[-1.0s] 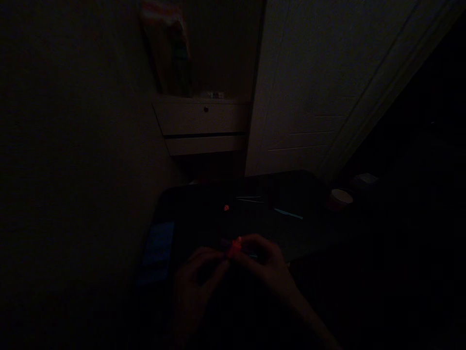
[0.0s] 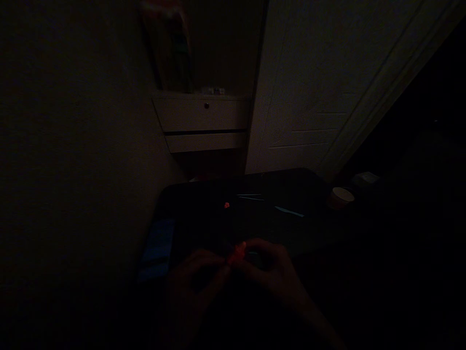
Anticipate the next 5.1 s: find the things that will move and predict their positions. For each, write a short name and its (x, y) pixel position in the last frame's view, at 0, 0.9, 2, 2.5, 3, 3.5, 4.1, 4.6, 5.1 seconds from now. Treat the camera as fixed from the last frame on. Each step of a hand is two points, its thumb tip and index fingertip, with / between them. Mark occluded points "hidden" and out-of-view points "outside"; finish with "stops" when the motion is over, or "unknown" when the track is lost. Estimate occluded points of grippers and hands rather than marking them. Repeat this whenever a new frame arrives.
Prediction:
left hand: (226, 265)/(226, 267) (226, 269)/(224, 253) (226, 262)/(218, 250) (226, 263)/(222, 258) (224, 263)/(222, 257) (226, 267)/(224, 263) (227, 271)/(216, 242) (225, 261)/(212, 248) (209, 259)/(209, 254)

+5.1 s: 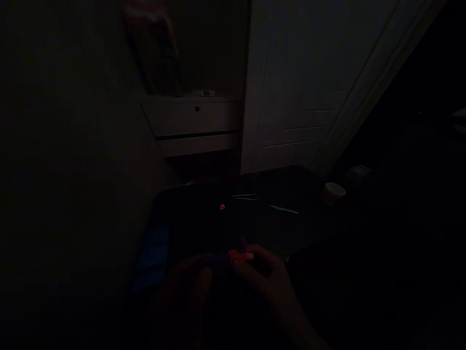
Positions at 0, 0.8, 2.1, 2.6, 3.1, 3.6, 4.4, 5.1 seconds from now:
orange and purple clay figure: (236, 257) (236, 255) (246, 210) (241, 209) (242, 211) stops
left hand: (205, 265)/(205, 259) (207, 265)/(207, 263) (231, 222)/(232, 218) (239, 219)/(236, 217) (242, 218)/(239, 217) stops
right hand: (231, 260)/(230, 258) (230, 257)/(232, 258) (244, 213)/(244, 212) (240, 212)/(237, 206) (244, 219)/(241, 206) (242, 222)/(240, 207) (246, 222)/(246, 202) (251, 223)/(248, 217)

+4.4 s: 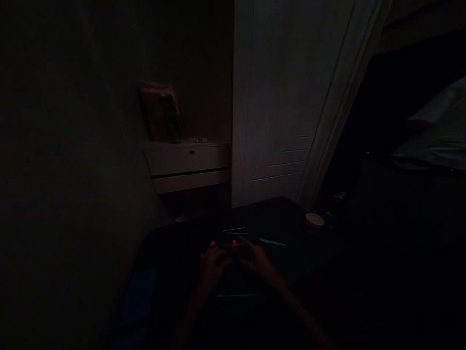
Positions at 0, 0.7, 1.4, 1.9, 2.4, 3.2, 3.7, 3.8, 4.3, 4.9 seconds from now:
right hand: (236, 259)/(236, 236) (241, 260)/(238, 253) (237, 257)/(234, 255) (237, 258)/(233, 254) (238, 258)/(234, 256) (238, 258)/(233, 251) (238, 259)/(233, 254) (238, 259)/(233, 252) (238, 258)/(232, 251) (238, 258)/(234, 256)

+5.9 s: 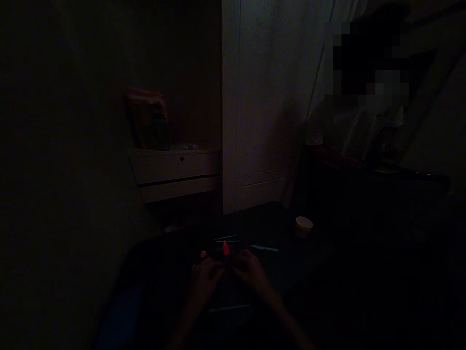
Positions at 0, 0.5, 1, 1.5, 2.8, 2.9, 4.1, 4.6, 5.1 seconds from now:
left hand: (226, 266)/(222, 267) (225, 265)/(221, 266) (225, 265)/(221, 265) (224, 265)/(220, 265) (219, 259)/(217, 266) (220, 259)/(218, 266) (219, 265)/(215, 268) (228, 276)/(223, 271) (229, 282)/(230, 280)
right hand: (232, 269)/(229, 269) (232, 266)/(231, 264) (228, 268)/(227, 263) (230, 263)/(226, 260) (240, 261)/(231, 259) (240, 260)/(231, 258) (231, 269)/(225, 260) (233, 249)/(232, 244) (248, 232)/(247, 226)

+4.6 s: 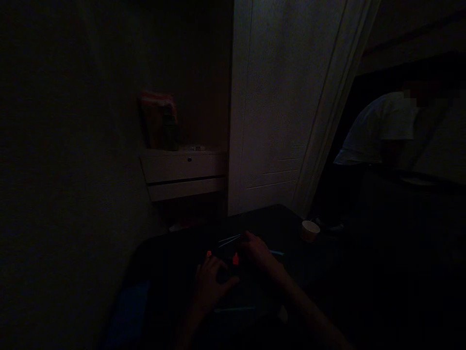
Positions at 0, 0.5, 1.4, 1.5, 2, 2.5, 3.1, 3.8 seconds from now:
dark purple clay lump: hidden (260, 238) (225, 279) (225, 279) (223, 279) (223, 278) (226, 279) (222, 277)
left hand: (233, 277)/(227, 272) (234, 283)/(234, 281) (221, 285)/(226, 282) (221, 284)/(226, 281) (216, 282)/(224, 276) (216, 275)/(221, 273) (224, 283)/(228, 277) (219, 284)/(225, 282)
right hand: (238, 250)/(237, 245) (252, 234)/(252, 227) (232, 285)/(226, 276) (231, 286)/(224, 274) (225, 285)/(219, 279) (228, 285)/(220, 278) (228, 284)/(222, 277) (222, 282)/(220, 278)

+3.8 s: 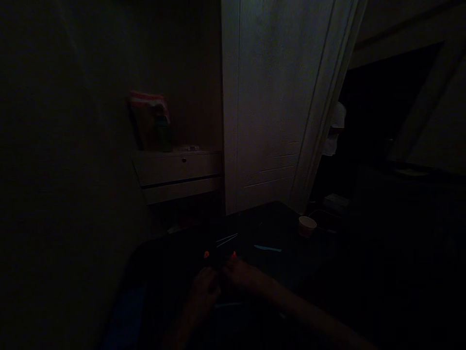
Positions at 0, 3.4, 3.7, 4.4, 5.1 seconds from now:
dark purple clay lump: (221, 276) (220, 300) (219, 301) (225, 300) (233, 292)
right hand: (221, 280)/(219, 277) (227, 309)/(220, 295) (228, 320)/(219, 300) (226, 313)/(219, 304) (237, 287)/(233, 292)

